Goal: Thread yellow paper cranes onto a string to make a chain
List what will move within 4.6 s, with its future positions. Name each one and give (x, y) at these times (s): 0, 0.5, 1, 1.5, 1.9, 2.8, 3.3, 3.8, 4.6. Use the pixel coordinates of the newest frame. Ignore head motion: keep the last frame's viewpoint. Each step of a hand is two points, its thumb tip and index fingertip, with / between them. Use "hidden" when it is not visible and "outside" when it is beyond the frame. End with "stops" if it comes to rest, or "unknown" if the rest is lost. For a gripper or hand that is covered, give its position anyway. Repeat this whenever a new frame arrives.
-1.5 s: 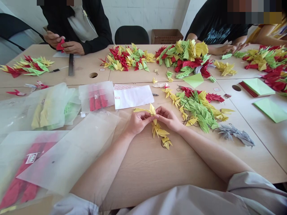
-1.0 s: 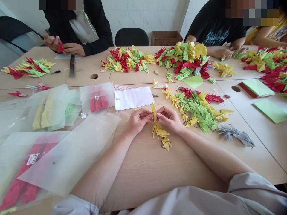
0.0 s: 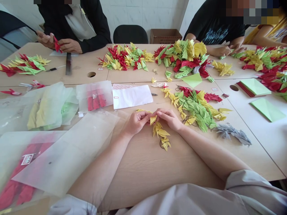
left hand: (154, 116)/(156, 117) (157, 119)/(155, 119) (158, 122)/(155, 123) (154, 116)/(153, 118) (150, 112)/(150, 115) (151, 114)/(151, 115) (154, 116)/(150, 118) (142, 108)/(148, 109) (152, 115)/(153, 118)
right hand: (157, 114)/(154, 119) (155, 115)/(156, 111) (154, 114)/(159, 121) (155, 112)/(158, 118) (152, 119)/(151, 112) (155, 115)/(156, 114) (154, 114)/(157, 113) (155, 112)/(153, 110) (154, 116)/(154, 116)

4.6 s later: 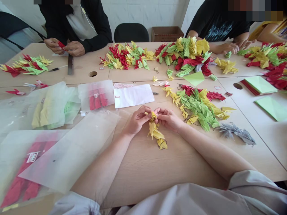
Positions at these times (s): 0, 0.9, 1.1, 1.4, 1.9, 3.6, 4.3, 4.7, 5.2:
string of yellow paper cranes: (155, 130) (155, 128) (155, 128) (155, 128) (155, 128) (153, 119) (159, 119) (164, 126) (156, 116)
left hand: (153, 114)/(154, 116) (153, 113)/(154, 116) (154, 113)/(154, 117) (155, 113)/(155, 118) (155, 114)/(154, 117) (147, 107)/(146, 108) (148, 107)/(146, 108) (158, 118)/(157, 115) (155, 113)/(155, 111)

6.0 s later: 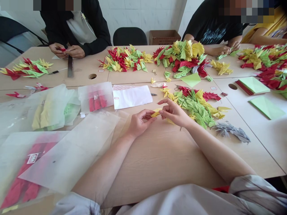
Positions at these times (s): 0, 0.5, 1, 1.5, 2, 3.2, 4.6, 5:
string of yellow paper cranes: (156, 113) (157, 113) (154, 114) (154, 113) (153, 111) (151, 116) (148, 126) (148, 127)
left hand: (157, 119)/(155, 113) (153, 116)/(154, 110) (153, 116)/(152, 115) (153, 115)/(151, 113) (153, 117)/(153, 110) (156, 121)/(154, 117) (154, 116)/(158, 124) (154, 117)/(157, 125)
right hand: (159, 113)/(158, 106) (164, 113)/(160, 103) (166, 113)/(161, 108) (157, 117)/(157, 112) (162, 106)/(163, 108) (158, 109)/(163, 113) (162, 115)/(161, 117) (166, 110)/(166, 110)

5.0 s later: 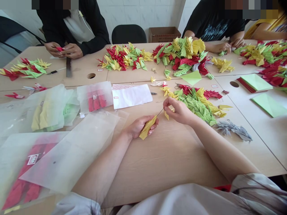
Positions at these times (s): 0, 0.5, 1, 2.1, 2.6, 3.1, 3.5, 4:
string of yellow paper cranes: (148, 127) (147, 124) (140, 117) (146, 115) (145, 112) (150, 119) (151, 119) (153, 116)
left hand: (154, 116)/(157, 124) (151, 112)/(155, 118) (138, 105)/(141, 106) (143, 106)/(150, 102) (146, 107)/(150, 108) (150, 110)/(154, 123) (152, 113)/(154, 121) (154, 117)/(156, 120)
right hand: (166, 109)/(166, 109) (164, 106)/(162, 106) (152, 120)/(156, 122) (148, 125)/(155, 130) (149, 121)/(155, 124) (155, 112)/(158, 118) (155, 113)/(158, 118) (158, 111)/(160, 117)

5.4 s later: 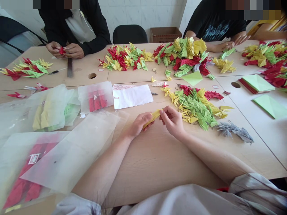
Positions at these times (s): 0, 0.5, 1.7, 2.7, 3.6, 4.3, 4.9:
string of yellow paper cranes: (153, 118) (152, 119) (160, 108) (160, 107) (162, 108) (159, 109) (152, 127)
left hand: (154, 116)/(154, 123) (152, 116)/(154, 122) (154, 113)/(152, 113) (153, 114)/(149, 114) (150, 113)/(150, 115) (151, 113)/(149, 113) (157, 117)/(161, 122)
right hand: (160, 111)/(163, 118) (160, 112)/(163, 118) (160, 108)/(165, 100) (163, 106)/(166, 97) (160, 108)/(165, 101) (171, 101)/(173, 97) (161, 110)/(161, 105)

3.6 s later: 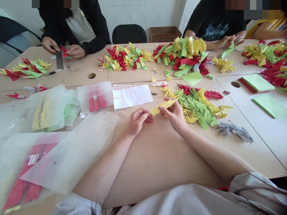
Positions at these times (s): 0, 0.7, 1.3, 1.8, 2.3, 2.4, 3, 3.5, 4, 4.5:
string of yellow paper cranes: (161, 107) (159, 109) (152, 127) (149, 126) (150, 117) (150, 116) (157, 115) (123, 126) (124, 127) (123, 131)
left hand: (150, 113)/(149, 115) (151, 113)/(148, 113) (157, 117)/(160, 122) (154, 116)/(155, 122) (150, 107)/(144, 121) (149, 107)/(143, 121) (148, 116)/(150, 109) (156, 117)/(154, 117) (155, 119)/(156, 119) (156, 117)/(152, 112)
right hand: (160, 108)/(165, 101) (170, 101)/(173, 97) (161, 110)/(160, 105) (161, 110)/(160, 106) (170, 104)/(168, 100) (170, 106)/(168, 103) (165, 116)/(164, 114) (163, 120)/(157, 114) (162, 121)/(153, 112) (166, 114)/(161, 112)

